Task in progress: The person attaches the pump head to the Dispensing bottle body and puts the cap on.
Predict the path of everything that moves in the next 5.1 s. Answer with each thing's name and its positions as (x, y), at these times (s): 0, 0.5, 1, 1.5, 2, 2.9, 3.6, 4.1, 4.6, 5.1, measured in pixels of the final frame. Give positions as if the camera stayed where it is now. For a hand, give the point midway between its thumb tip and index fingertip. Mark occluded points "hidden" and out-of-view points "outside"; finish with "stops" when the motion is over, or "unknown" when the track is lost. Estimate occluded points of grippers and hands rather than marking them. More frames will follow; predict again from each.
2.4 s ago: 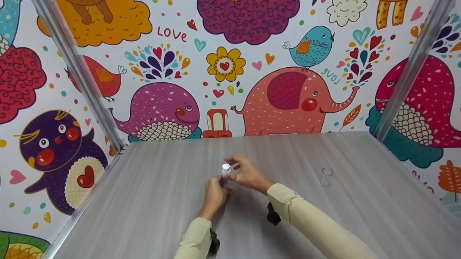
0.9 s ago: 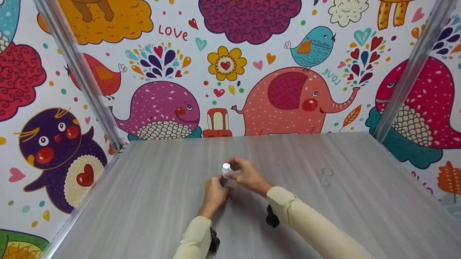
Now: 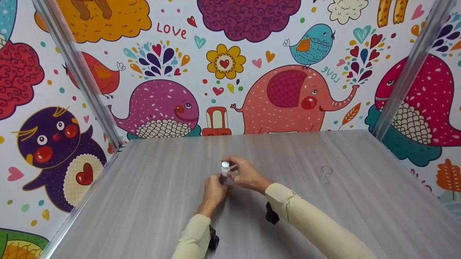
right hand: (225, 172) (224, 173) (224, 174) (223, 174) (223, 173) (234, 174) (247, 179) (258, 177) (269, 176) (280, 173)

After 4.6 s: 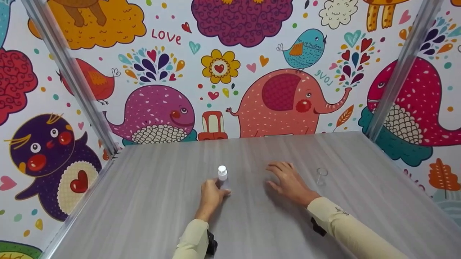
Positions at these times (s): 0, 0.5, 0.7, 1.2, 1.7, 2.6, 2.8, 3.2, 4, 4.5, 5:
right hand: (266, 180) (277, 176) (282, 175) (294, 174) (304, 174) (313, 175) (314, 176) (319, 176) stops

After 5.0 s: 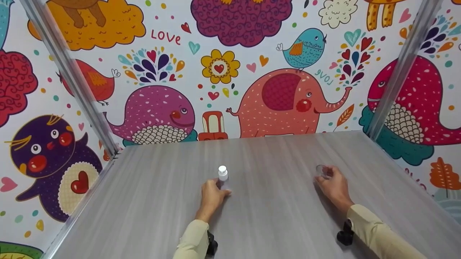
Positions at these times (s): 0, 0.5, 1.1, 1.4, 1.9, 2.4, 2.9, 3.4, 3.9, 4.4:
clear plastic cap: (322, 171) (324, 166) (315, 163) (309, 163) (302, 164) (289, 164) (278, 165) (271, 164) (265, 164) (255, 167)
right hand: (320, 176) (321, 169) (314, 168) (308, 168) (300, 170) (290, 170) (276, 169) (267, 168) (262, 169) (253, 172)

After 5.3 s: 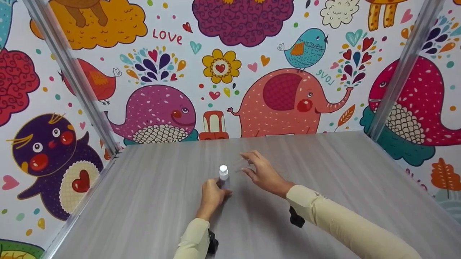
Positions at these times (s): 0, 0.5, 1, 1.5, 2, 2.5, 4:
clear plastic cap: (241, 165) (233, 162) (228, 163) (224, 168) stops
right hand: (240, 166) (232, 164) (225, 163) (220, 169) (219, 173) stops

